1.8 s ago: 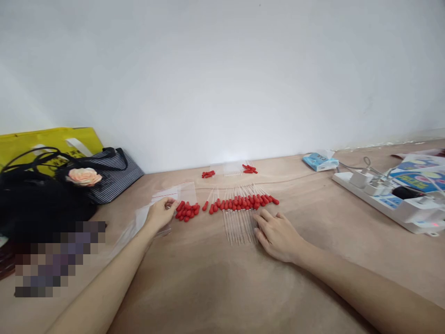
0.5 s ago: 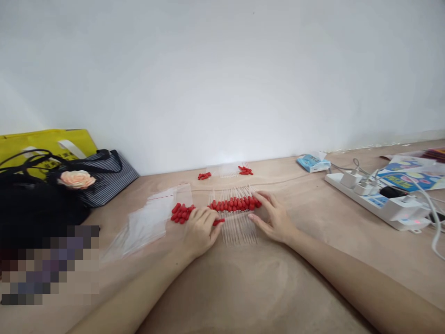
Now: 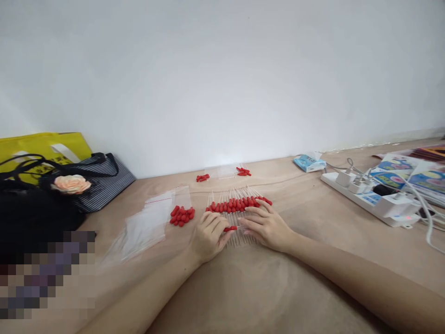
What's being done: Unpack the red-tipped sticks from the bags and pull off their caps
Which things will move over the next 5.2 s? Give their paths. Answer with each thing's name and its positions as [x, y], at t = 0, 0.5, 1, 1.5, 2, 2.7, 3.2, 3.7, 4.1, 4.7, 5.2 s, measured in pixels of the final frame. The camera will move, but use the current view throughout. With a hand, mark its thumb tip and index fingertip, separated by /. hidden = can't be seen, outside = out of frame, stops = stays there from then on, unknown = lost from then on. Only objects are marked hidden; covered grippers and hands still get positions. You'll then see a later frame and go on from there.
red rubber cap: [230, 228] [230, 232] [231, 232] [228, 232] [176, 195] [168, 205] hidden hidden hidden hidden hidden
clear glass dropper tube: [243, 228] [241, 231] [241, 231] [239, 231] [264, 213] [254, 224] hidden hidden hidden hidden hidden
red rubber cap: [207, 213] [207, 213] [207, 213] [207, 213] [207, 213] [207, 213] [207, 213] [204, 209] [226, 224] [234, 230] [234, 231]
clear glass dropper tube: hidden hidden hidden hidden [209, 199] [209, 199] [209, 199] [209, 198] [242, 215] [247, 229] [244, 230]
left hand: [231, 229]/[229, 230] [232, 231]/[237, 223] [231, 232]/[233, 233] [223, 229]/[228, 231] [176, 199]/[179, 193] [179, 203]/[175, 206] [190, 206]/[188, 209] [203, 211]/[200, 214] [221, 227]/[222, 226] [229, 233]/[232, 230] [234, 232]/[240, 227]
right hand: [244, 230]/[238, 222] [244, 230]/[237, 223] [245, 230]/[240, 230] [251, 228]/[246, 228] [272, 215]/[260, 214] [259, 224]/[254, 221] [252, 228]/[254, 220] [266, 213]/[261, 215] [255, 223]/[251, 202] [248, 229]/[243, 226] [246, 233]/[238, 224]

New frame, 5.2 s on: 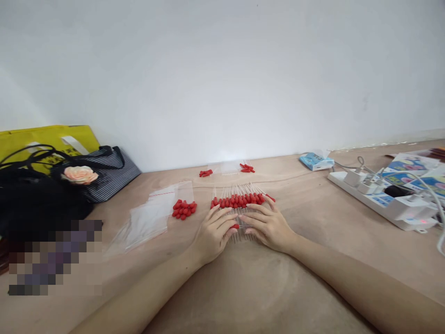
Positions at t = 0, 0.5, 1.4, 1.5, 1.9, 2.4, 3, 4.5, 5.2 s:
red rubber cap: [235, 226] [237, 229] [190, 197] [195, 201] [198, 206] hidden hidden [201, 206] [201, 206]
clear glass dropper tube: [245, 226] [246, 228] [271, 208] [271, 209] [261, 221] hidden hidden hidden hidden
red rubber cap: hidden hidden [212, 205] [212, 205] [212, 205] [212, 205] [216, 209] [237, 230] [208, 207]
clear glass dropper tube: hidden hidden hidden hidden [215, 192] [215, 192] [228, 199] [246, 230] [259, 211]
left hand: [234, 228]/[241, 223] [235, 230]/[238, 231] [190, 201]/[191, 193] [195, 204]/[194, 198] [205, 208]/[201, 206] [211, 208]/[207, 210] [210, 210]/[209, 211] [236, 231]/[238, 232] [208, 210]/[211, 207]
right hand: [246, 230]/[239, 220] [253, 227]/[244, 228] [275, 210]/[265, 207] [275, 210]/[266, 208] [268, 218]/[263, 219] [264, 217]/[256, 214] [264, 210]/[261, 200] [252, 229]/[246, 230] [264, 214]/[258, 210]

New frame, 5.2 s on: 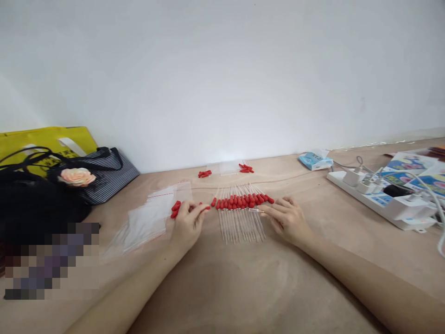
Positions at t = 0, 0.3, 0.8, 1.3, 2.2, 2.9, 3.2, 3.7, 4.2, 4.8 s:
clear glass dropper tube: [258, 212] [267, 207] [262, 220] hidden hidden hidden hidden hidden hidden hidden
red rubber cap: [213, 202] [213, 202] [213, 202] [214, 202] [231, 225] [236, 228] [236, 229] [205, 203] [195, 204] hidden
clear glass dropper tube: hidden hidden [218, 192] [218, 191] [244, 225] [244, 227] [244, 229] [256, 207] [267, 214] hidden
left hand: [207, 211]/[210, 209] [200, 205]/[203, 197] [205, 206]/[204, 203] [215, 201]/[212, 203] [226, 229]/[229, 231] [234, 230]/[241, 223] [232, 229]/[237, 230] [201, 209]/[206, 202] [198, 205]/[196, 204] [214, 208]/[210, 209]
right hand: [263, 215]/[257, 211] [272, 212]/[262, 209] [267, 220]/[258, 215] [262, 220]/[256, 216] [250, 229]/[242, 214] [253, 227]/[240, 225] [251, 228]/[243, 228] [264, 212]/[256, 206] [272, 214]/[267, 213] [261, 222]/[258, 217]

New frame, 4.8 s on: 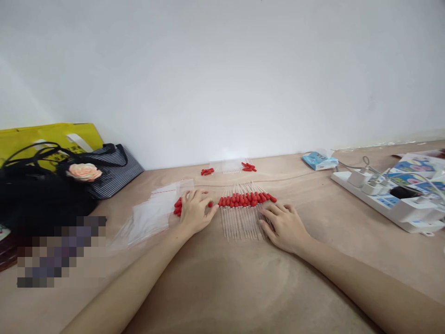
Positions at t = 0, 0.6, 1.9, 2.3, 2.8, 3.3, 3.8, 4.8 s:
red rubber cap: [220, 201] [218, 197] [235, 229] [236, 231] [235, 235] [229, 233] [187, 194] hidden
clear glass dropper tube: [224, 190] [224, 187] [246, 228] [244, 231] [244, 233] [243, 231] [272, 206] [268, 217]
red rubber cap: hidden hidden hidden hidden hidden [224, 201] [224, 201] [235, 200]
left hand: [216, 205]/[212, 206] [216, 199]/[214, 204] [237, 232]/[239, 226] [235, 232]/[239, 231] [233, 234]/[240, 234] [223, 231]/[228, 233] [191, 193]/[186, 190] [242, 205]/[234, 202]
right hand: [262, 221]/[260, 215] [265, 213]/[263, 211] [251, 228]/[242, 225] [250, 230]/[243, 229] [253, 231]/[245, 232] [257, 229]/[250, 229] [275, 209]/[266, 205] [274, 211]/[265, 207]

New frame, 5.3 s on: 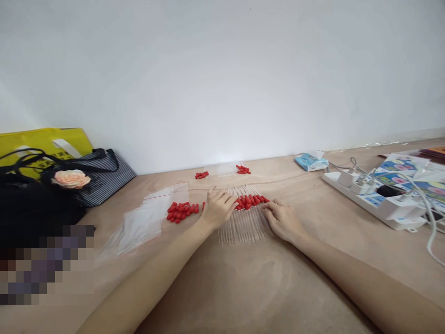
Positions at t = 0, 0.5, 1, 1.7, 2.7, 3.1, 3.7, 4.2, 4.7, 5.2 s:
red rubber cap: [234, 203] [224, 222] [233, 231] [231, 239] [210, 227] [186, 199] [191, 197] hidden hidden hidden
clear glass dropper tube: hidden [239, 214] [243, 230] [239, 238] [254, 213] [271, 209] [262, 219] hidden hidden hidden
red rubber cap: hidden hidden hidden hidden [218, 206] [218, 206] [218, 206] [224, 202] [214, 207] [228, 227]
clear glass dropper tube: hidden hidden hidden hidden hidden hidden hidden hidden [224, 192] [241, 224]
left hand: [235, 203]/[237, 202] [218, 228]/[221, 225] [224, 236]/[228, 235] [229, 238]/[231, 241] [210, 228]/[214, 229] [185, 202]/[186, 196] [201, 200]/[196, 200] [231, 202]/[223, 206] [212, 210]/[209, 215] [224, 228]/[224, 228]
right hand: [267, 209]/[261, 211] [251, 224]/[246, 208] [245, 231]/[237, 226] [246, 236]/[240, 236] [259, 218]/[255, 218] [272, 209]/[266, 209] [269, 217]/[265, 220] [268, 209]/[265, 215] [267, 208]/[263, 209] [245, 226]/[238, 216]

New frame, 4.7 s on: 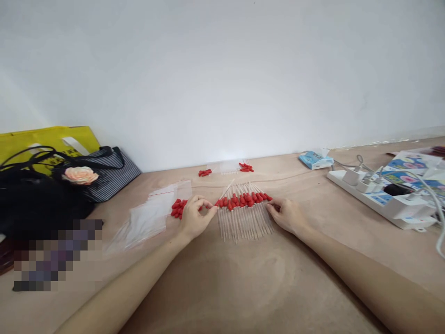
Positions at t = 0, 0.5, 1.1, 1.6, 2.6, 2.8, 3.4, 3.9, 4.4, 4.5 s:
red rubber cap: [217, 203] [231, 223] [233, 226] [234, 230] [232, 230] [231, 230] [185, 190] [185, 197] hidden hidden
clear glass dropper tube: [227, 189] [244, 220] [242, 226] [242, 230] [241, 229] [241, 229] [264, 202] [271, 208] [268, 218] hidden
clear glass dropper tube: hidden hidden hidden hidden [197, 219] [197, 219] [197, 219] [197, 219] [197, 232] [205, 230]
left hand: [215, 206]/[212, 211] [227, 224]/[226, 224] [234, 228]/[236, 227] [232, 230]/[235, 232] [228, 230]/[233, 233] [226, 229]/[232, 232] [188, 193]/[185, 189] [193, 199]/[187, 201] [201, 226]/[194, 226] [208, 224]/[202, 225]
right hand: [269, 205]/[265, 206] [248, 223]/[241, 212] [245, 227]/[242, 226] [247, 229]/[244, 229] [248, 229]/[246, 230] [251, 228]/[248, 230] [270, 207]/[265, 206] [277, 211]/[272, 212] [271, 212]/[269, 218] [270, 212]/[268, 217]

